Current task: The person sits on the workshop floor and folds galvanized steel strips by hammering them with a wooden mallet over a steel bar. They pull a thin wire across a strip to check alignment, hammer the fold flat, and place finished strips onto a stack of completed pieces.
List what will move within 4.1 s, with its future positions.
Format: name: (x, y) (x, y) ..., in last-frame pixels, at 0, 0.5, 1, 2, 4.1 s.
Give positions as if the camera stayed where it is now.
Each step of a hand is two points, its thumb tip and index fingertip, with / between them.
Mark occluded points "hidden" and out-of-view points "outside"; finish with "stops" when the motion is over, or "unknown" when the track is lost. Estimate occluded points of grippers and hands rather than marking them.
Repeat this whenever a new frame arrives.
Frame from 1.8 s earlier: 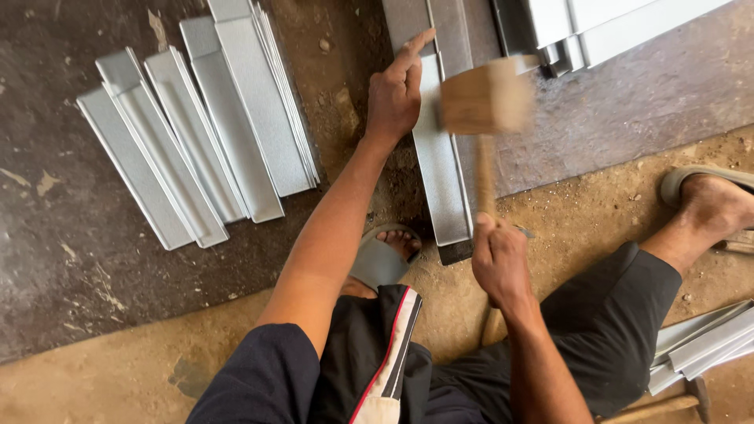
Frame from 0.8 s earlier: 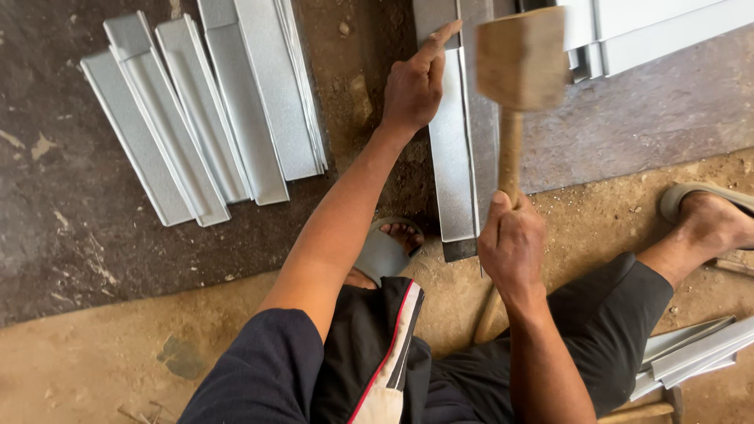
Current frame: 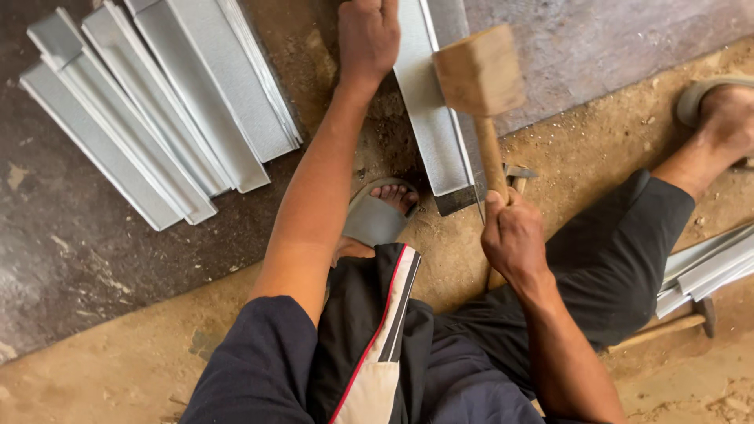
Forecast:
wooden mallet: (483, 104) (490, 171) (571, 159) (580, 173) (524, 216)
galvanized steel strip: (426, 104) (424, 102) (421, 100) (481, 96) hidden
thin metal wire: (455, 124) hidden hidden (473, 53) hidden
right hand: (491, 197)/(492, 216) (499, 244)/(497, 254) (538, 224)/(528, 255) (494, 178)/(488, 180) (527, 269)/(518, 280)

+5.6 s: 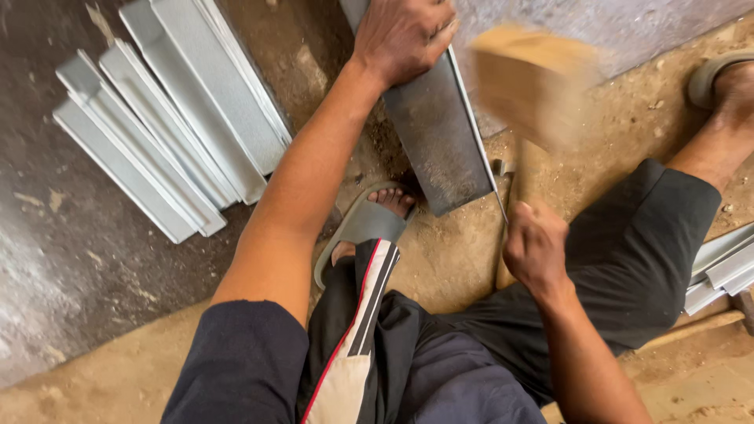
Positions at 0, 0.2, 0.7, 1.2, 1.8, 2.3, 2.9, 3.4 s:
wooden mallet: (533, 124) (585, 126) (553, 156) (513, 169) (485, 44) (553, 18) (495, 3) (478, 39)
thin metal wire: (467, 104) (470, 109) (471, 113) (462, 80) (446, 46) (451, 54) (453, 56) (457, 67)
left hand: (454, 26)/(444, 22) (453, 26)/(441, 25) (453, 29)/(442, 30) (471, 78)/(472, 78) (487, 132)/(472, 110) (490, 132)/(474, 109) (490, 130)/(476, 105) (488, 130)/(475, 113)
right hand: (522, 206)/(518, 223) (527, 199)/(518, 219) (530, 226)/(523, 242) (530, 239)/(544, 263) (517, 149)/(511, 182) (514, 136)/(510, 170) (506, 125)/(505, 161) (508, 133)/(517, 164)

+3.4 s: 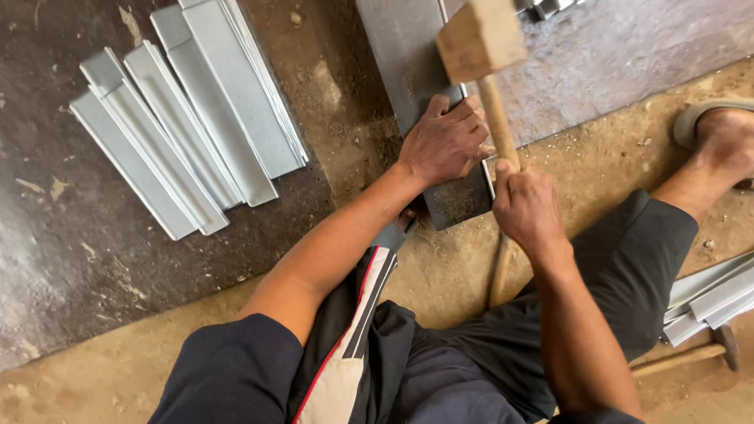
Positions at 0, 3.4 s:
wooden mallet: (485, 71) (611, 181)
right hand: (509, 157)/(515, 187) (534, 254)/(532, 263)

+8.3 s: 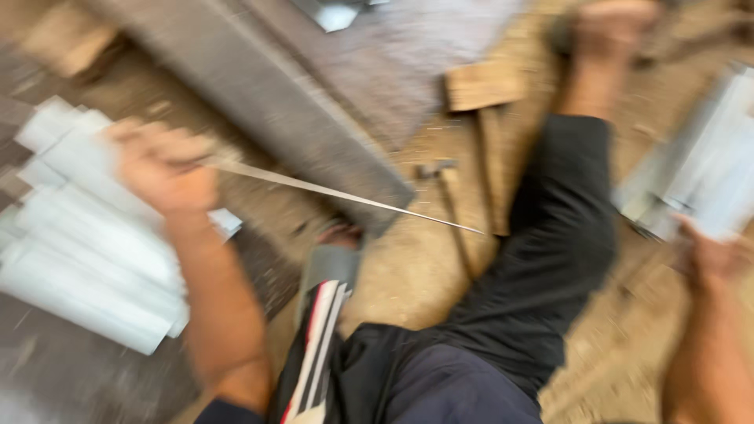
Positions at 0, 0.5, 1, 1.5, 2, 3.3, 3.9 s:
thin metal wire: (289, 181) (266, 170) (313, 109) (306, 97) (311, 87) (317, 139) (315, 133)
galvanized steel strip: hidden (121, 237) (121, 237) (109, 240) (124, 252) (276, 138) (285, 138)
left hand: (123, 121)/(118, 135) (173, 144)/(201, 128) (129, 213)/(113, 214) (203, 271)/(192, 281) (157, 256)/(155, 264) (290, 98)/(247, 75) (287, 101)/(250, 79)

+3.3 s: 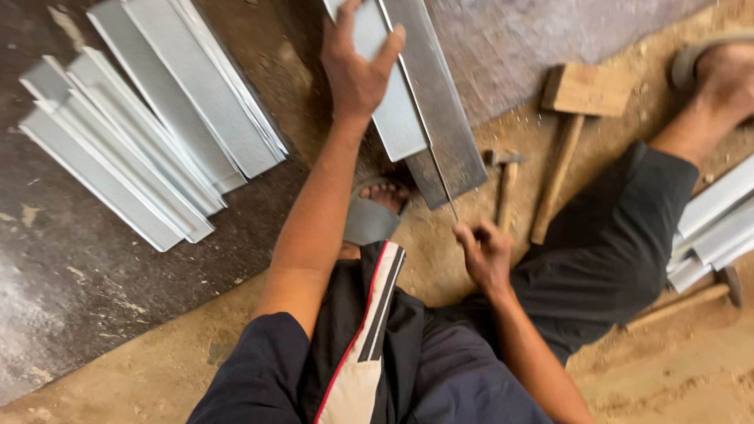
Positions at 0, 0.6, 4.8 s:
wooden mallet: (577, 120) (575, 122) (500, 145)
right hand: (457, 223)/(459, 231) (542, 184)/(563, 186) (492, 218)/(494, 239)

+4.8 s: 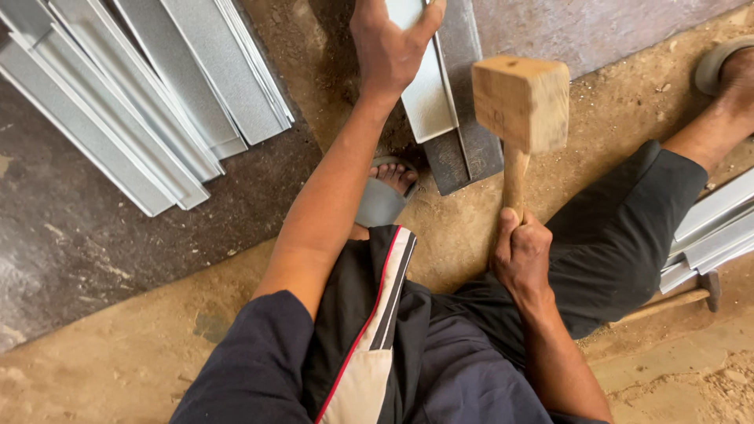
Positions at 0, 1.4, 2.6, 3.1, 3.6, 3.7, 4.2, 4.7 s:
wooden mallet: (518, 132) (483, 1) outside (496, 92) (489, 117) (523, 97) (502, 85) (500, 53)
thin metal wire: hidden (430, 27) (432, 40) (437, 60) (437, 55) (438, 51) (441, 21) (449, 48)
galvanized steel strip: hidden (419, 65) (418, 67) (417, 79) (417, 76) (419, 70) (425, 76) (432, 73)
right hand: (503, 208)/(502, 229) (486, 118)/(489, 159) (483, 112)/(486, 154) (497, 180)/(497, 207) (501, 199)/(495, 221) (515, 194)/(499, 225) (513, 181)/(495, 210) (501, 158)/(492, 195)

